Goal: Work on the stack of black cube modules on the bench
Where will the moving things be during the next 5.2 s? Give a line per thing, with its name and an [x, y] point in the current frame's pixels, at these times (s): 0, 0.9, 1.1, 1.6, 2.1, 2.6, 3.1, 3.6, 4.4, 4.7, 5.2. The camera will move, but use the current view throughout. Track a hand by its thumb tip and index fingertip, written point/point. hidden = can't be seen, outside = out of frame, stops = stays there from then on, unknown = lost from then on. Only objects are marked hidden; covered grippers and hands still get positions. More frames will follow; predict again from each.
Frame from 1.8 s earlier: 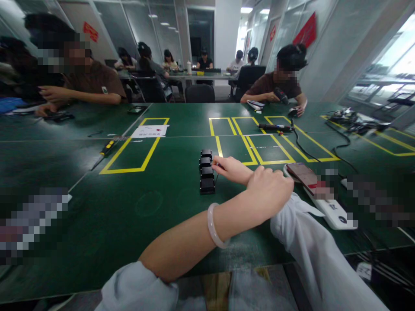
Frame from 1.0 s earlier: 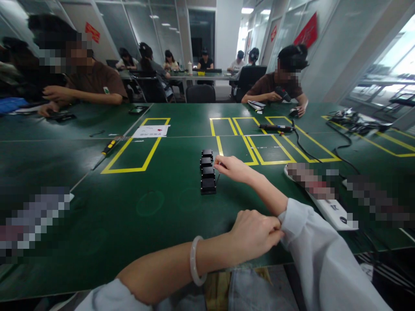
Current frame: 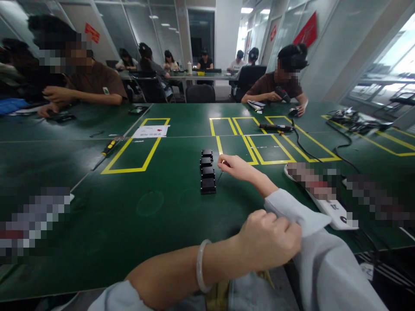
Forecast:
left hand: [297, 235]/[287, 238] [199, 180]/[198, 172] [204, 190]/[203, 173] [207, 189]/[207, 176] stops
right hand: [219, 166]/[221, 169] [218, 167]/[218, 169] [218, 168]/[219, 169] [219, 169]/[219, 169] [217, 171]/[216, 171] stops

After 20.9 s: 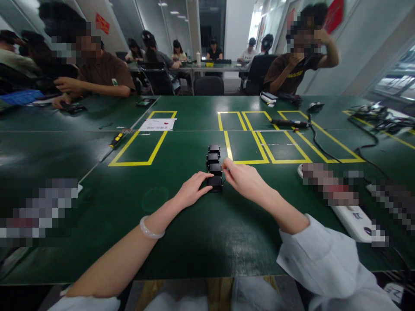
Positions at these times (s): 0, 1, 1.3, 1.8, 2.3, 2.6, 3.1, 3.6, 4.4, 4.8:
thin metal hex key: [223, 175] [223, 175] [223, 175] [223, 175] [223, 175] [223, 175] [224, 176] [225, 177] [216, 170] [220, 169]
right hand: [225, 171]/[225, 170] [225, 170]/[225, 170] [224, 172]/[225, 171] [225, 172]/[224, 170] [225, 171]/[225, 170] [224, 171]/[225, 170] [223, 170]/[226, 169] [224, 169]/[226, 169] [216, 167]/[219, 167] [220, 167]/[223, 167]

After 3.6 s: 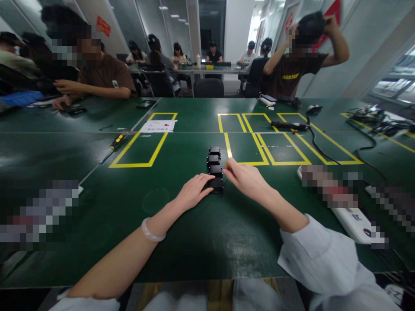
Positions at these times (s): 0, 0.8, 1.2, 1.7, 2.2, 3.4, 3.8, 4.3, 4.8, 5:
thin metal hex key: [226, 179] [217, 172] [222, 170] [223, 170] [222, 170] [223, 169] [222, 169] stops

